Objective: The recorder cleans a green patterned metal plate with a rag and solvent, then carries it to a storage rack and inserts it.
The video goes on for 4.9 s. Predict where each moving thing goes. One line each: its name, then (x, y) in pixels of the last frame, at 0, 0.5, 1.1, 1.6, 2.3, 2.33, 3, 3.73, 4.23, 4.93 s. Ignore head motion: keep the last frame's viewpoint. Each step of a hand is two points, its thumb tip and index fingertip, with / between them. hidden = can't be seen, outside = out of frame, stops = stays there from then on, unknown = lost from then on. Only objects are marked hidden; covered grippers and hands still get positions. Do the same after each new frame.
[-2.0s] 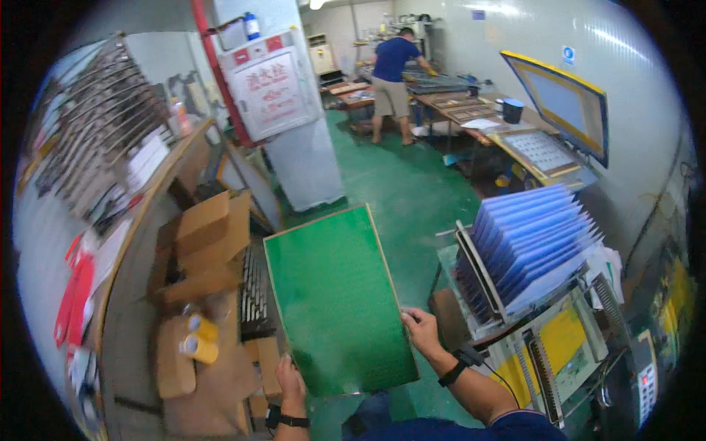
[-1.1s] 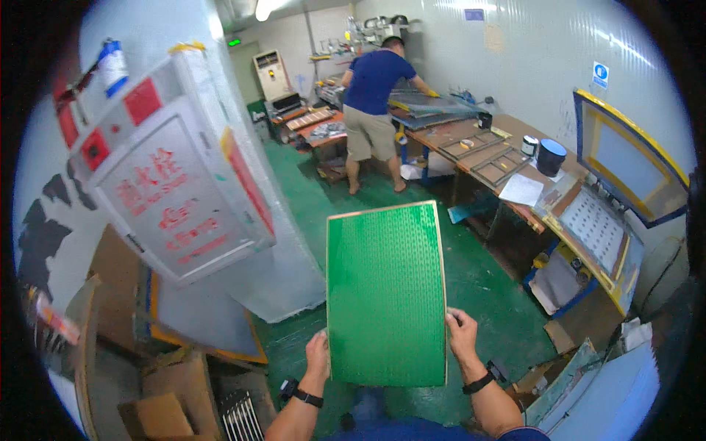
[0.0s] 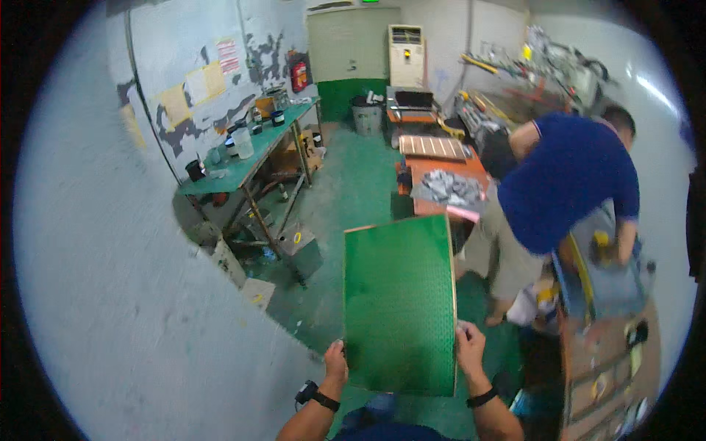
green patterned metal plate: (399, 309) (370, 200) (323, 146) (300, 136) (289, 139) (289, 138) (277, 144) (268, 146) stops
clear plastic measuring jug: (243, 141) (243, 141) (243, 141) (243, 141) (242, 142) (242, 141) (233, 147) (222, 158) stops
left hand: (337, 341)/(345, 340) (325, 235)/(331, 233) (291, 171)/(295, 171) (275, 151)/(278, 154) (256, 139)/(249, 146) (255, 138)/(248, 145) (235, 153)/(232, 163) (223, 167)/(223, 172) (228, 178)/(222, 182) (270, 213)/(266, 221)
right hand: (456, 328)/(454, 323) (413, 215)/(412, 214) (355, 149)/(354, 151) (326, 137)/(327, 139) (313, 142)/(316, 140) (312, 142)/(315, 140) (300, 153)/(301, 155) (287, 156)/(288, 159) (291, 159)/(292, 162) (309, 167)/(310, 170)

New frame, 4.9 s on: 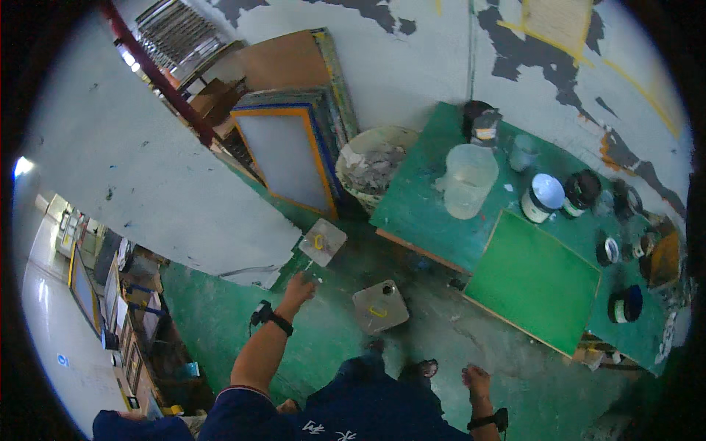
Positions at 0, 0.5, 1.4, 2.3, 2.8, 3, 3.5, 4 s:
crumpled gray-white rag: hidden hidden (376, 176) (344, 191) (385, 420) outside (491, 418) (561, 318)
left hand: (316, 281)/(314, 273) (324, 192)/(320, 187) (384, 182)/(385, 179) (344, 192)/(354, 182) (380, 414)/(397, 412) (393, 438)/outside (512, 398)/(505, 420) (565, 325)/(568, 315)
right hand: (468, 368)/(466, 367) (431, 362)/(436, 360) (376, 340)/(377, 346) (342, 272)/(370, 272) (388, 435)/(405, 416) outside (495, 423)/(518, 417) (559, 365)/(575, 349)

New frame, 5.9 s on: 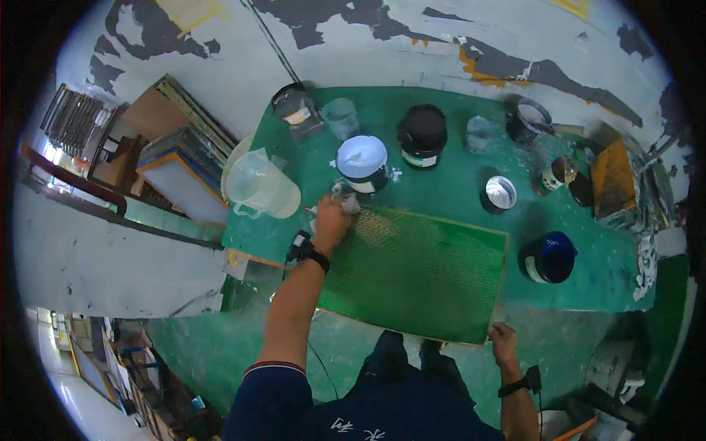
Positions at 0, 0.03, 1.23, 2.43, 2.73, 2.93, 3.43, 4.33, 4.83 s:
crumpled gray-white rag: (343, 202) (342, 200) (482, 235) (477, 248) (392, 229) (386, 237) (344, 229) (326, 235) (316, 227)
left hand: (354, 216)/(352, 202) (350, 213)/(347, 198) (480, 251)/(487, 235) (475, 258)/(475, 249) (392, 236)/(395, 229) (387, 239)/(393, 227) (337, 232)/(340, 216) (329, 256)/(326, 237) (316, 249)/(309, 230)
right hand: (490, 329)/(488, 327) (490, 329)/(488, 327) (482, 326)/(481, 322) (483, 324)/(483, 322) (489, 322)/(487, 322) (490, 321)/(488, 321) (490, 318)/(489, 320) stops

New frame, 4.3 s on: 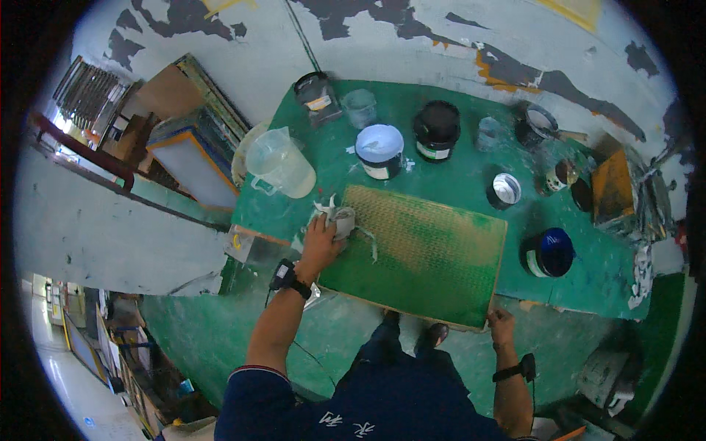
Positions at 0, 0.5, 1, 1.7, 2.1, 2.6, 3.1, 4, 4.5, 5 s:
crumpled gray-white rag: (336, 222) (328, 212) (329, 235) (336, 210) (341, 218) (370, 209) (342, 237) (331, 231) (246, 154) (279, 173)
left hand: (338, 242)/(336, 223) (326, 233)/(321, 215) (318, 250)/(325, 234) (318, 229)/(331, 195) (329, 228)/(337, 204) (372, 226)/(371, 202) (327, 259)/(334, 241) (319, 238)/(323, 216) (243, 152)/(239, 131) (272, 161)/(278, 154)

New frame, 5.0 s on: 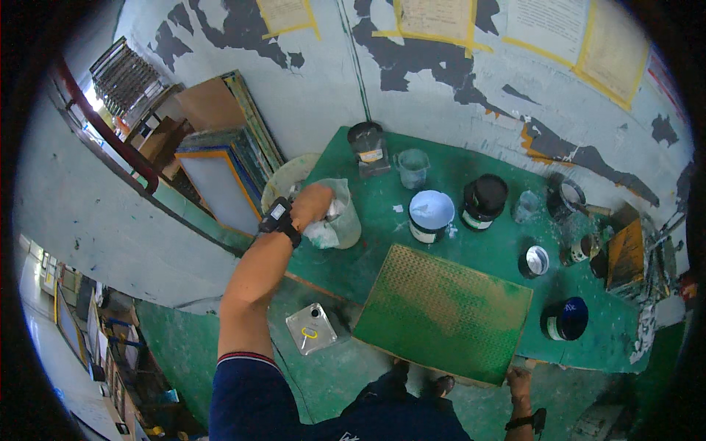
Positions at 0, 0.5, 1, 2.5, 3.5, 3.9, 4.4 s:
crumpled gray-white rag: (327, 220) (303, 198) (385, 254) (485, 288) (501, 321) (495, 322) (444, 259)
left hand: (321, 207)/(328, 200) (290, 199)/(294, 177) (372, 258)/(383, 232) (475, 296)/(476, 279) (488, 331)/(500, 324) (495, 345)/(503, 326) (444, 284)/(444, 273)
right hand: (510, 371)/(507, 375) (509, 371)/(507, 377) (508, 372)/(505, 375) (501, 373)/(499, 372) stops

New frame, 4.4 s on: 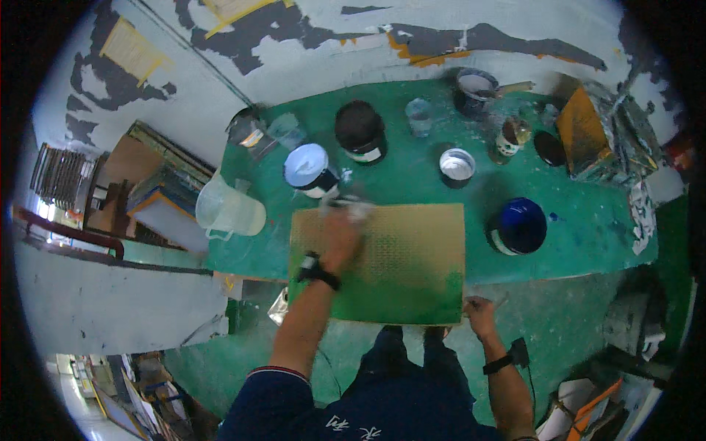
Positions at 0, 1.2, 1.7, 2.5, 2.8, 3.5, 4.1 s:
crumpled gray-white rag: (347, 206) (376, 271) (417, 264) (449, 287) (385, 218) (387, 248) (415, 230)
left hand: (358, 231)/(354, 220) (361, 287)/(364, 273) (394, 273)/(400, 263) (440, 291)/(450, 284) (367, 243)/(364, 226) (374, 265)/(380, 250) (430, 269)/(436, 254)

